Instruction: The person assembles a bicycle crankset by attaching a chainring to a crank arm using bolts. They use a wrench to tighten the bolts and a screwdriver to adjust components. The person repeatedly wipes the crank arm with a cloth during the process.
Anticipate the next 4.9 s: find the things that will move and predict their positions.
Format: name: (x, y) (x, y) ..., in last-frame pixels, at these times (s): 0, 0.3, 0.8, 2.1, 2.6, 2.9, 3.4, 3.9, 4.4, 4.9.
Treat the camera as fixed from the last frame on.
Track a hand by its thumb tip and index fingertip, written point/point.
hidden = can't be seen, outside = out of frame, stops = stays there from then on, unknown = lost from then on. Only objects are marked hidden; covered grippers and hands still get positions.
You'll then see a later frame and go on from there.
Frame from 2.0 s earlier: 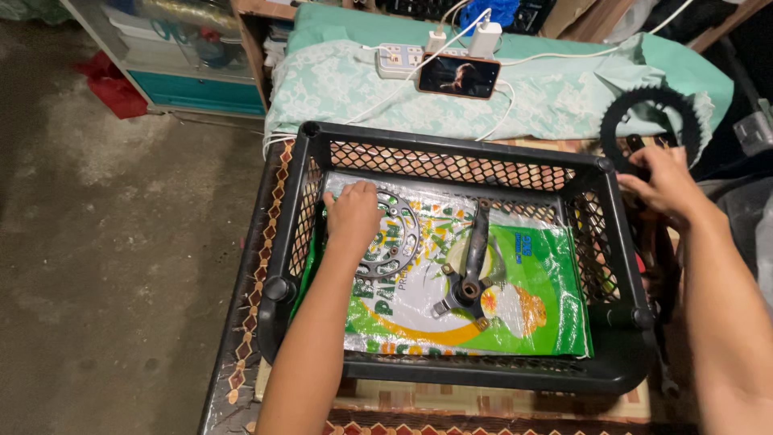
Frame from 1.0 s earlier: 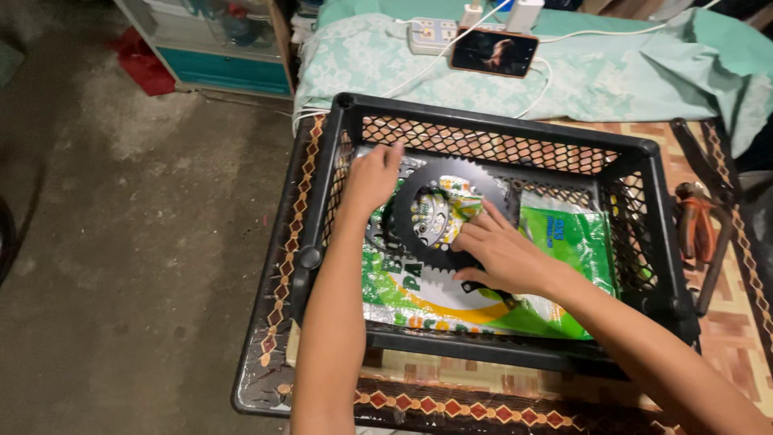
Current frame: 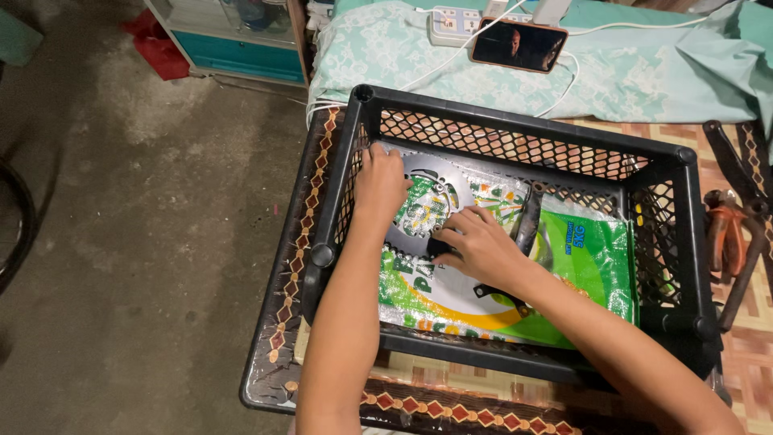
black bicycle crank arm: (522, 244) (522, 244) (522, 244) (513, 260) (516, 255) (516, 255) (517, 247) (524, 241) stops
left hand: (409, 185)/(391, 162) (404, 187)/(393, 163) (402, 188)/(394, 171) (404, 189)/(393, 159) (402, 184)/(395, 157) (404, 185)/(397, 157) (404, 184)/(396, 158) (405, 188)/(391, 165) (400, 196)/(384, 175) (388, 197)/(377, 179)
right hand: (436, 264)/(436, 239) (451, 262)/(448, 236) (499, 238)/(503, 210) (511, 239)/(497, 224) (531, 266)/(502, 242) (532, 269)/(505, 241) (521, 259)/(508, 235) (522, 257)/(523, 232) (525, 257)/(517, 232) (525, 258)/(517, 232)

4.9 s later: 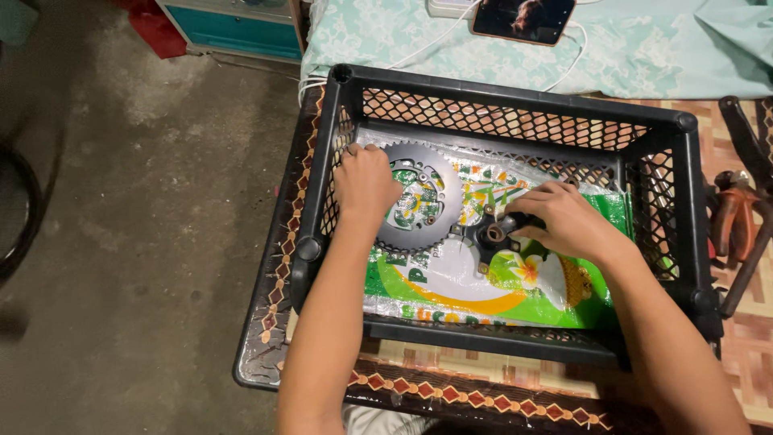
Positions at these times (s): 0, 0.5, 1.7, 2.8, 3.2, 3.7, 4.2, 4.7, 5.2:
black bicycle crank arm: (515, 222) (515, 221) (515, 222) (533, 211) stops
left hand: (378, 178)/(366, 160) (379, 172)/(374, 156) (400, 175)/(403, 144) (376, 180)/(369, 160) (376, 188)/(366, 161) stops
right hand: (519, 237)/(511, 210) (520, 240)/(509, 213) (518, 238)/(503, 211) (440, 187)/(454, 162) (442, 179)/(450, 155) (440, 180)/(445, 157) (441, 183)/(448, 161) stops

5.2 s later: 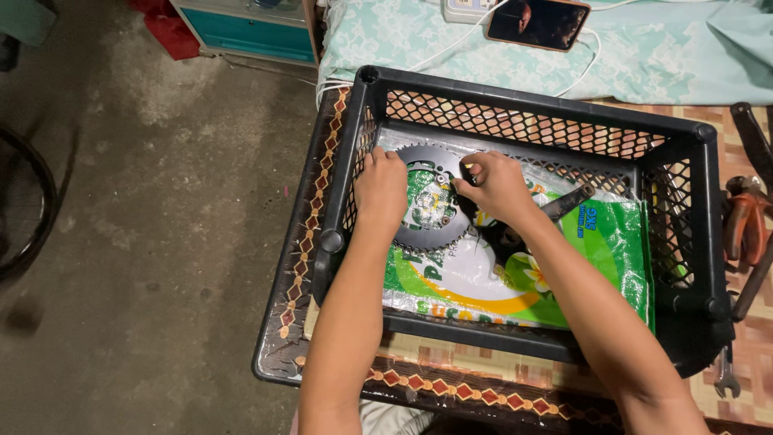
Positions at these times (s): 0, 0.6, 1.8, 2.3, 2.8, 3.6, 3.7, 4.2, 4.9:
black bicycle crank arm: (550, 211) (550, 211) (550, 211) (530, 221) (532, 224) (460, 191) (459, 192) (455, 196) (454, 196)
left hand: (388, 183)/(385, 161) (394, 180)/(389, 161) (394, 166)/(408, 135) (435, 149)/(423, 139) (404, 166)/(410, 143) (399, 161)/(398, 149) (400, 162)/(397, 151) (399, 164)/(396, 149) (391, 169)/(398, 152)
right hand: (456, 183)/(465, 163) (453, 183)/(468, 165) (454, 181)/(470, 165) (524, 219)/(510, 185) (550, 235)/(537, 209) (461, 207)/(465, 185) (459, 207)/(463, 185) (452, 210)/(458, 186) (452, 209)/(458, 185)

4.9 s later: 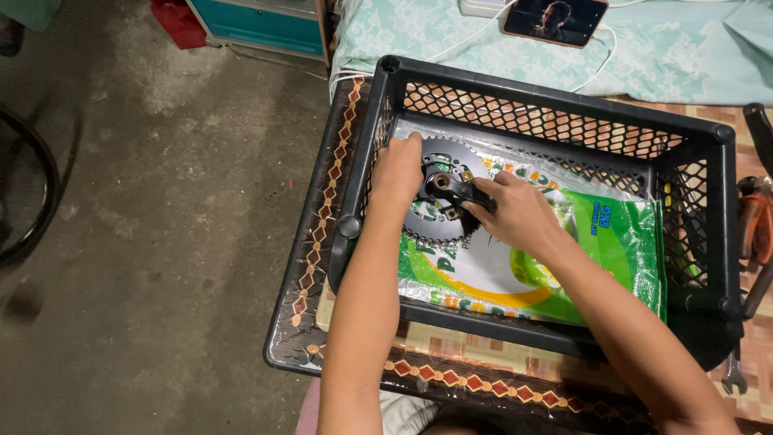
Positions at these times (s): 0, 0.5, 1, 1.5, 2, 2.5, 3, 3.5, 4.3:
left hand: (406, 164)/(413, 147) (404, 177)/(416, 150) (400, 174)/(418, 141) (405, 169)/(418, 141) (400, 181)/(417, 143) (403, 166)/(417, 145) (411, 160)/(418, 148) (413, 161)/(422, 159) (411, 166)/(419, 164)
right hand: (467, 206)/(474, 182) (467, 207)/(473, 183) (463, 212)/(473, 187) (464, 212)/(475, 188) (466, 212)/(478, 189) (463, 214)/(475, 192) (478, 207)/(475, 181) (477, 199)/(473, 173) (478, 194)/(470, 168)

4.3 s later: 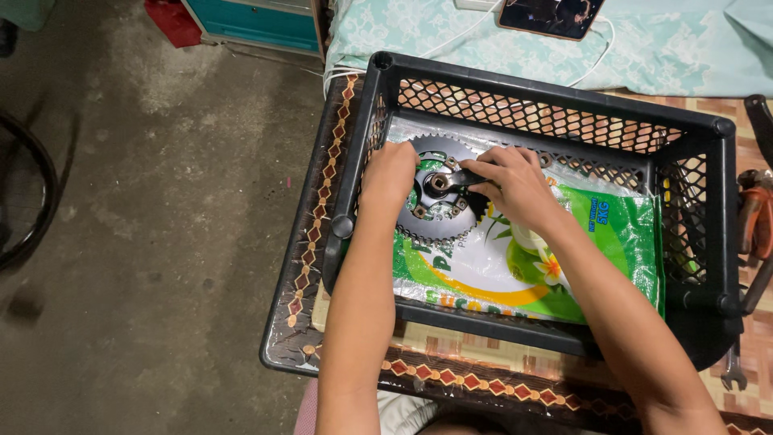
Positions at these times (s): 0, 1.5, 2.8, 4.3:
black bicycle crank arm: (469, 178) (487, 158) (516, 203) (533, 198)
left hand: (405, 162)/(413, 159) (432, 124)/(404, 139) (432, 150)/(406, 146) (423, 162)/(404, 148)
right hand: (473, 189)/(464, 163) (491, 171)/(496, 154) (522, 192)/(516, 197) (529, 193)/(532, 180)

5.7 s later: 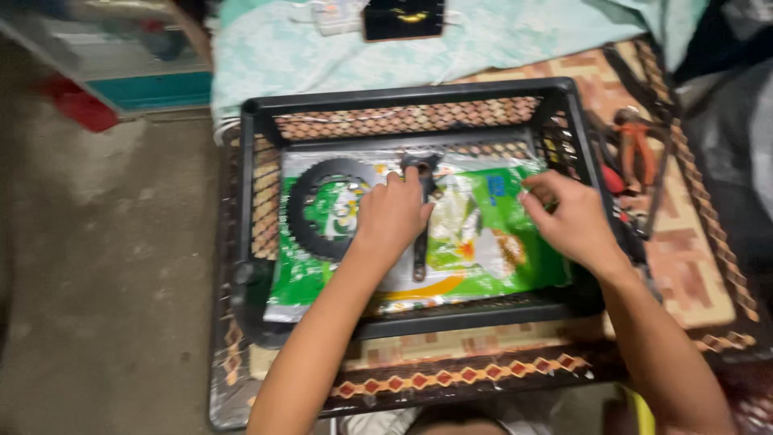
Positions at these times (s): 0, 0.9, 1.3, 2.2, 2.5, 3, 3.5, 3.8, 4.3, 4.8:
black bicycle crank arm: (422, 211) (336, 190) (347, 229) (344, 236) stops
L-shaped metal socket wrench: (661, 181) (661, 181) (661, 181) (661, 181) (670, 173) (670, 169) (751, 144) (718, 141) (473, 198) (418, 215)
left hand: (429, 210)/(408, 181) (337, 188)/(318, 178) (351, 221)/(329, 206) (555, 243)/(566, 205) (541, 238)/(524, 210) (526, 237)/(504, 217) (516, 234)/(497, 217) (484, 194)/(463, 187) (450, 161)/(443, 183) (406, 177)/(404, 179)
right hand: (518, 199)/(521, 187) (502, 215)/(506, 202) (451, 221)/(456, 206) (630, 216)/(637, 209) (662, 196)/(679, 201) (653, 189)/(670, 205) (703, 185)/(714, 194) (670, 205)/(685, 216) (501, 229)/(507, 231) (422, 254)/(435, 233)

